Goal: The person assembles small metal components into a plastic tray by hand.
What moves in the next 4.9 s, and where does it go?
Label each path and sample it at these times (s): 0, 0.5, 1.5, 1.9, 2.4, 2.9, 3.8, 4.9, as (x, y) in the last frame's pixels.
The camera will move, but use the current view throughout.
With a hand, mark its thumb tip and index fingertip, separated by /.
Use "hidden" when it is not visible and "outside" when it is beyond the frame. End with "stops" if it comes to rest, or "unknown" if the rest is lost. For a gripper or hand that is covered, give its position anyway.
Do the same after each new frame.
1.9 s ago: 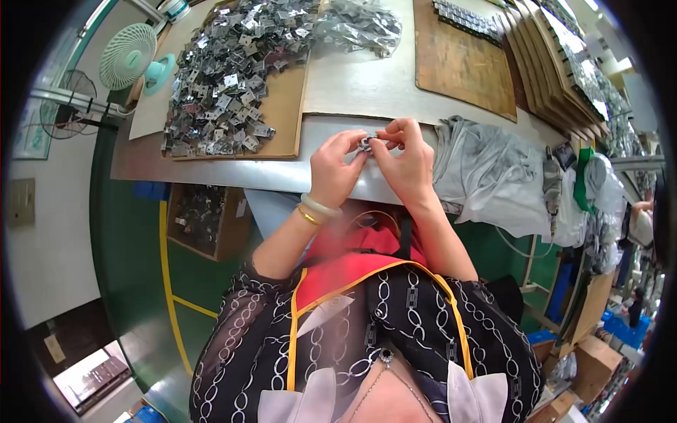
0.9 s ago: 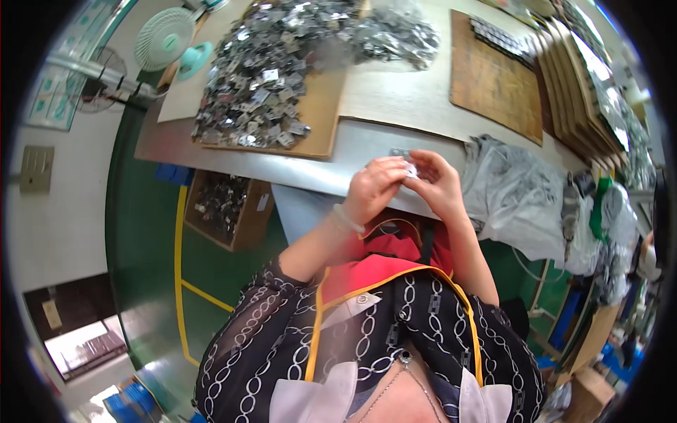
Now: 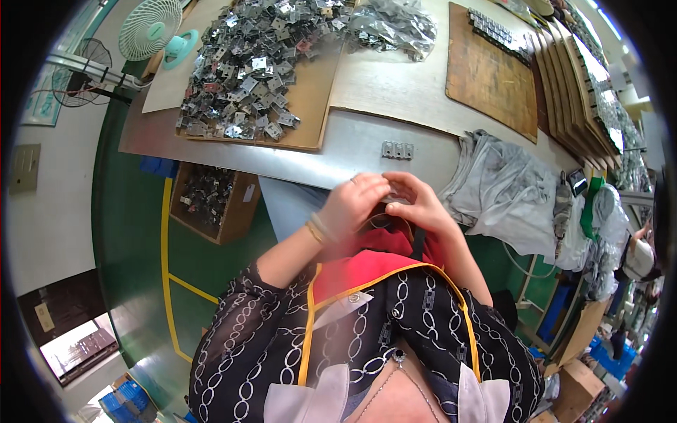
clear plastic bag of metal parts: (391, 25) (391, 25) (391, 25) (394, 25) (402, 15) (408, 19) (403, 5) (419, 16)
small metal hinge assembly: (389, 197) (378, 144) stops
left hand: (379, 199)/(387, 189) (384, 150)/(379, 139) (358, 161)/(359, 146) (352, 131)/(355, 119) outside outside (379, 17)/(378, 5) (385, 2)/(385, 8)
right hand: (392, 201)/(392, 179) (400, 163)/(407, 137) outside (437, 9)/(430, 14) outside (443, 24)/(446, 16) outside (456, 5)/(446, 11)

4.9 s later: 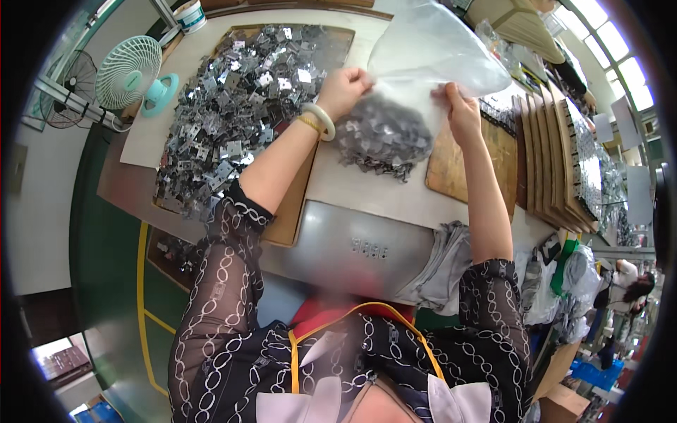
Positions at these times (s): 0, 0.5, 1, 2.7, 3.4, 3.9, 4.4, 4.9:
clear plastic bag of metal parts: (407, 93) (408, 84) (391, 80) stops
left hand: (373, 78)/(372, 85) (379, 55)/(385, 60) (341, 106)/(338, 94) (363, 280)/(366, 277) (372, 282)/(373, 281) (365, 276)/(366, 271) (354, 285)/(362, 282) (267, 202)/(269, 198)
right hand: (450, 81)/(437, 86) (430, 102)/(427, 103) (399, 156)/(400, 147) (377, 273)/(374, 264) (392, 284)/(398, 286) (381, 279)/(382, 272) (366, 282)/(371, 272) (376, 271)/(388, 256)

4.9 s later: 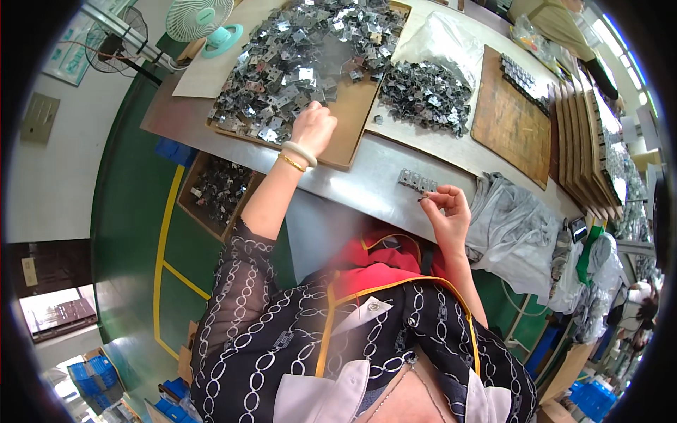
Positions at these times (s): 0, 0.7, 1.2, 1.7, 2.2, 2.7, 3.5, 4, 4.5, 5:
small metal clip: (422, 198) (396, 196) (421, 219) (437, 184) (427, 177) (427, 186) (428, 184) (423, 208) (418, 220) (407, 194)
square metal plate with holes: hidden (355, 108) (419, 207) (407, 183) (419, 183) (424, 181) (427, 180) (423, 207) (418, 219) (404, 229)
left hand: (327, 128)/(330, 125) (347, 103)/(356, 100) (405, 205)/(416, 191) (406, 196)/(411, 179) (415, 190)/(417, 174) (414, 192)/(418, 179) (414, 193)/(419, 182) (414, 216)/(420, 211) (405, 233)/(412, 220) (393, 227)/(401, 215)
right hand: (425, 200)/(438, 188) (402, 197)/(411, 182) (423, 228)/(422, 217) (439, 186)/(448, 182) (424, 184)/(441, 182) (424, 185)/(437, 181) (426, 186)/(437, 175) (415, 214)/(420, 197) (411, 222)/(415, 210) (403, 229)/(411, 198)

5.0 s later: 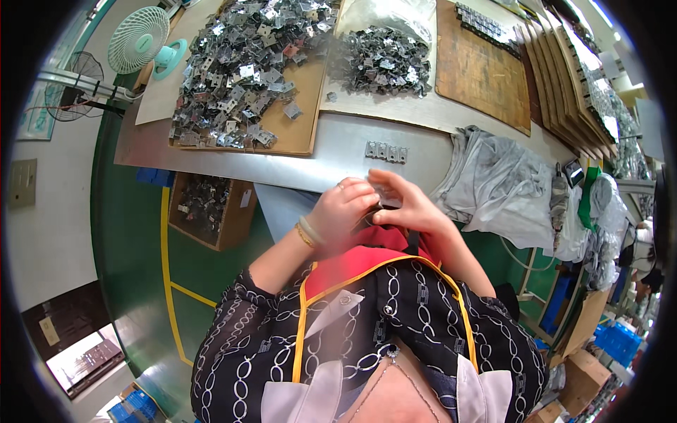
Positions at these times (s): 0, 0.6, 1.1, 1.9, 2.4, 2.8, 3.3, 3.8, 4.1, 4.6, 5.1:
small metal clip: (374, 169) (363, 147) stops
square metal plate with holes: (376, 206) (363, 147) stops
small metal clip: (331, 96) (331, 96) (331, 96) (360, 151) (368, 160) (379, 160) (384, 146) (379, 147) (378, 149) (383, 149) (385, 155)
square metal plate with holes: (292, 110) (292, 110) (292, 110) (292, 110) (292, 110) (297, 108) (335, 123) (371, 153) (371, 155) (383, 149) (385, 155)
left hand: (367, 206)/(372, 192) (372, 157)/(369, 139) (367, 168)/(363, 131) (352, 155)/(354, 151) (359, 165)/(361, 157) (298, 115)/(299, 103) (333, 127)/(339, 116) (372, 161)/(368, 144) (374, 162)/(372, 146) (374, 163)/(376, 150) (375, 169)/(378, 157)
right hand: (380, 206)/(381, 171) (393, 163)/(398, 141) (349, 103)/(351, 88) (369, 159)/(367, 146) (375, 164)/(376, 153) (386, 160)/(395, 148) (391, 144)/(403, 133) (385, 145)/(401, 137) (381, 150)/(397, 141) (384, 151)/(396, 140) (381, 161)/(388, 140)

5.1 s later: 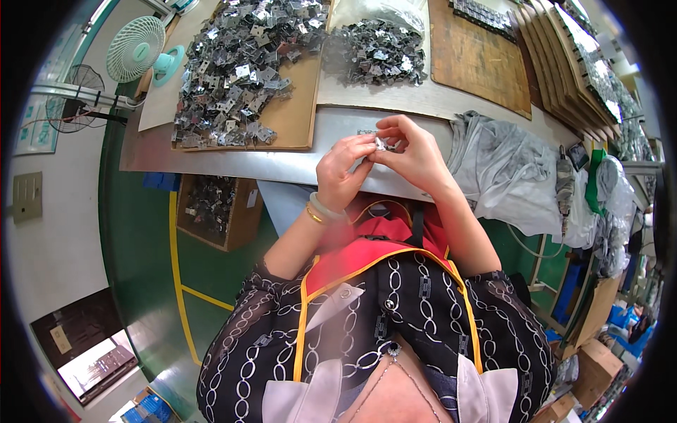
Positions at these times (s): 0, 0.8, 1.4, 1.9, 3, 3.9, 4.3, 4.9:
small metal clip: (381, 144) (385, 184) (360, 140) stops
square metal plate with holes: (381, 144) (385, 184) (360, 140) stops
small metal clip: hidden hidden (417, 82) (430, 84) (383, 133) (383, 143) (393, 140) (375, 123)
square metal plate with holes: hidden hidden hidden hidden hidden hidden (283, 82) (367, 131)
left hand: (372, 159)/(373, 146) (370, 197)/(379, 182) (360, 131)/(351, 130) (355, 126)/(349, 114) (371, 141)/(372, 133) (299, 96)/(294, 84) (295, 83)/(289, 71) (366, 141)/(364, 121)
right hand: (378, 150)/(383, 129) (379, 191)/(380, 175) (410, 83)/(418, 72) (432, 79)/(433, 76) (391, 135)/(395, 125) (388, 144)/(395, 129) (397, 140)/(406, 128) (381, 124)/(393, 113)

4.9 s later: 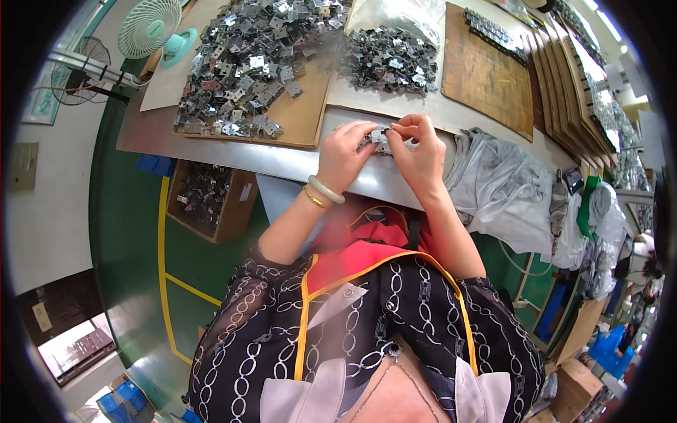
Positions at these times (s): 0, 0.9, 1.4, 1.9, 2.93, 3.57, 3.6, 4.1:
small metal clip: (386, 130) (391, 140) (394, 146) (393, 172) (357, 140) hidden hidden hidden
square metal plate with holes: (377, 136) (388, 140) (394, 146) (393, 172) (357, 140) hidden hidden hidden
small metal clip: hidden hidden hidden hidden (429, 97) (398, 144) (398, 145) (390, 149)
left hand: (375, 147)/(375, 127) (383, 151)/(386, 135) (383, 159)/(386, 146) (380, 181)/(389, 172) (357, 134)/(346, 131) (391, 150)/(392, 142) (390, 150)/(392, 143) (385, 154)/(385, 149)
right hand: (391, 132)/(404, 122) (393, 142)/(395, 135) (389, 154)/(397, 130) (387, 180)/(390, 161) (421, 98)/(429, 88) (403, 141)/(398, 138) (404, 142)/(398, 138) (396, 156)/(401, 143)

